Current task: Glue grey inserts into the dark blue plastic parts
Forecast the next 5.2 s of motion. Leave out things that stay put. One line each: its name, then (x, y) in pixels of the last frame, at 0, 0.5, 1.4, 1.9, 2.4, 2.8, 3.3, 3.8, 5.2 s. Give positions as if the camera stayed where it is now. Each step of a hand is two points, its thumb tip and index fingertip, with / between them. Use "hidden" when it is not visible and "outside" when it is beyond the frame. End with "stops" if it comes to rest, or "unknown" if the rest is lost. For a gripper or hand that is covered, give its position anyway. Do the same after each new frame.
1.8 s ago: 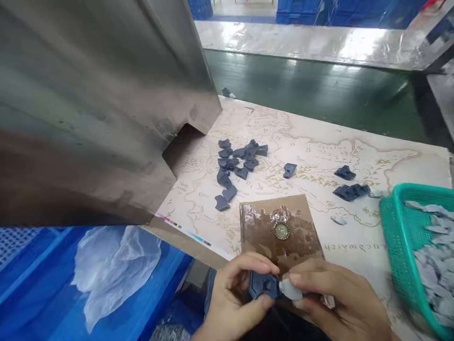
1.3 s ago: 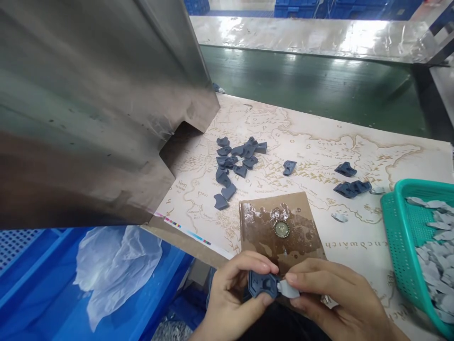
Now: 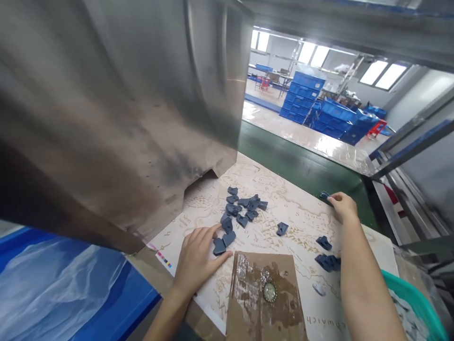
dark blue plastic part: (324, 197) (257, 170) stops
grey plastic insert: (331, 200) (261, 173) stops
dark blue plastic part: (219, 246) (205, 242) (209, 247) (219, 265) (222, 273) (222, 285) (222, 287) (224, 288) (259, 325)
grey plastic insert: hidden hidden (348, 308) (288, 299) (285, 294) (281, 300) (283, 297) (271, 289) (285, 331)
left hand: (229, 248)/(222, 227) (210, 246)/(209, 232) (215, 251)/(215, 238) (213, 266)/(223, 257) (226, 277)/(229, 267) (229, 289)/(225, 282) (228, 290)/(226, 282) (230, 289)/(228, 284) (268, 334)/(264, 318)
right hand: (328, 198)/(328, 200) (375, 260)/(382, 275) (343, 313)/(332, 293) (289, 300)/(275, 291) (283, 295)/(273, 283) (281, 303)/(271, 293) (277, 298)/(275, 289) (274, 292)/(268, 290) outside/(281, 333)

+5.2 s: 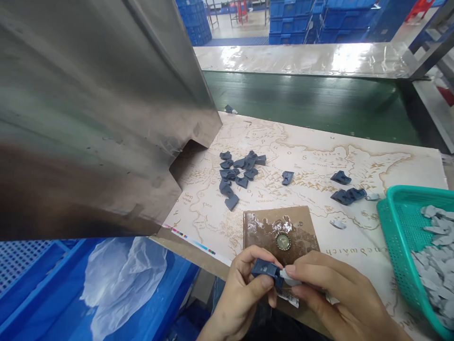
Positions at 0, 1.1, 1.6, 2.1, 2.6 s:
dark blue plastic part: (267, 271) (266, 270) (247, 261) (247, 265) (256, 284)
grey plastic insert: (289, 277) hidden (246, 249) (245, 258) (278, 287)
left hand: (272, 279)/(272, 264) (274, 278)/(271, 269) (241, 249)/(255, 248) (240, 250)/(254, 254) (255, 287)/(263, 278)
right hand: (299, 286)/(283, 279) (281, 290)/(272, 290) (328, 236)/(316, 221) (303, 251)/(291, 242) (293, 297)/(277, 283)

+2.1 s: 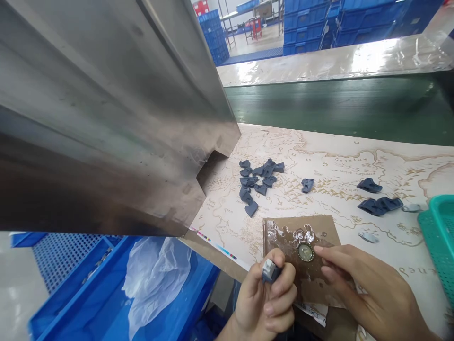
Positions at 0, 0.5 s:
dark blue plastic part: (271, 274) (280, 295)
grey plastic insert: (269, 266) (304, 301)
left hand: (263, 258)/(278, 263) (280, 297)/(287, 289)
right hand: (329, 265)/(315, 254) (321, 313)/(302, 296)

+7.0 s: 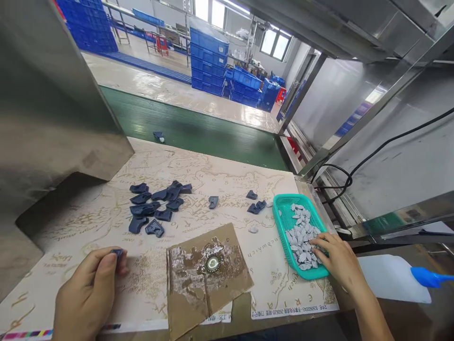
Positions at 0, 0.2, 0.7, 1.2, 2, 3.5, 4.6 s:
dark blue plastic part: (117, 256) (118, 257) (148, 304) (158, 293) (169, 294) (168, 295) (155, 305)
grey plastic insert: (311, 243) (312, 234) (227, 249) (214, 253) (210, 258) (220, 249) (197, 287)
left hand: (118, 248)/(119, 258) (115, 247)/(120, 258) (134, 294)/(164, 293) (154, 293)/(171, 283) (165, 301)/(179, 280) (168, 298)/(178, 284) (172, 302)/(162, 298)
right hand: (314, 246)/(309, 247) (310, 232)/(309, 233) (226, 253)/(229, 244) (220, 254)/(210, 255) (207, 258)/(206, 259) (216, 253)/(219, 251) (196, 295)/(193, 282)

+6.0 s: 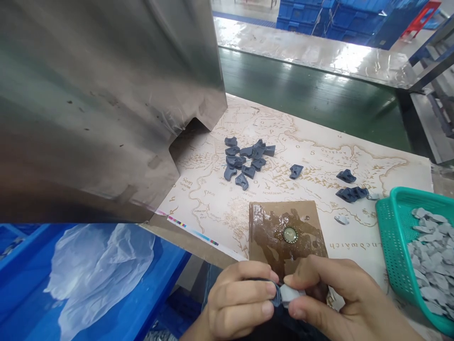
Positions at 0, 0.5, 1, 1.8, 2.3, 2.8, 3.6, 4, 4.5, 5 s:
dark blue plastic part: (275, 296) (264, 261) (265, 263) (254, 277) (257, 250) (344, 118) (328, 95) stops
grey plastic insert: (289, 295) (280, 256) (277, 254) (264, 260) (271, 239) (354, 116) (338, 95) stops
dark blue plastic part: (242, 181) (242, 181) (242, 181) (242, 181) (242, 181) (242, 179) (233, 177) (228, 177) (224, 207) (229, 214)
left hand: (263, 314)/(252, 301) (268, 264)/(263, 256) (263, 254)/(266, 248) (255, 246)/(269, 290) (243, 227)/(280, 238) (249, 183)/(246, 171) (237, 182)/(237, 168) (226, 175)/(226, 172) (227, 209)/(220, 196) (231, 216)/(231, 205)
right hand: (282, 298)/(291, 305) (287, 246)/(284, 260) (284, 254)/(271, 255) (271, 254)/(271, 263) (269, 220)/(271, 230) (337, 104)/(338, 106) (367, 206)/(363, 209) (414, 257)/(398, 253) (410, 258)/(417, 264) (352, 231)/(339, 226)

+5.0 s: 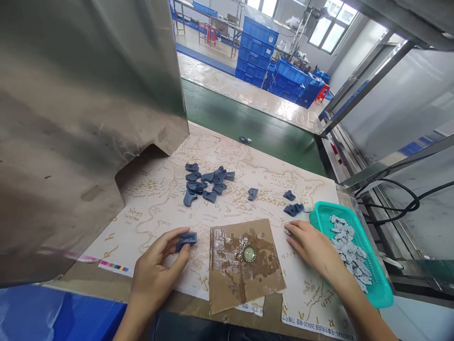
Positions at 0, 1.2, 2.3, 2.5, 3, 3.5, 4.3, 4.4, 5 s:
dark blue plastic part: (187, 240) (189, 241) (211, 260) (212, 262) (213, 269) (218, 287) (211, 296) (212, 295) (276, 151)
grey plastic insert: (288, 230) (282, 252) (252, 252) (258, 249) (256, 257) (248, 283) (274, 181) (275, 177) (282, 151)
left hand: (189, 241)/(189, 231) (189, 243)/(193, 232) (211, 267)/(215, 246) (212, 268)/(215, 249) (227, 272)/(224, 261) (236, 300)/(233, 280) (239, 309)/(235, 298) (239, 308)/(235, 299) (199, 191)/(188, 175)
right hand: (293, 236)/(285, 234) (277, 257)/(272, 250) (257, 251)/(251, 261) (261, 248)/(252, 254) (256, 256)/(248, 255) (252, 281)/(232, 279) (245, 296)/(225, 306) (243, 296)/(228, 306) (282, 152)/(282, 151)

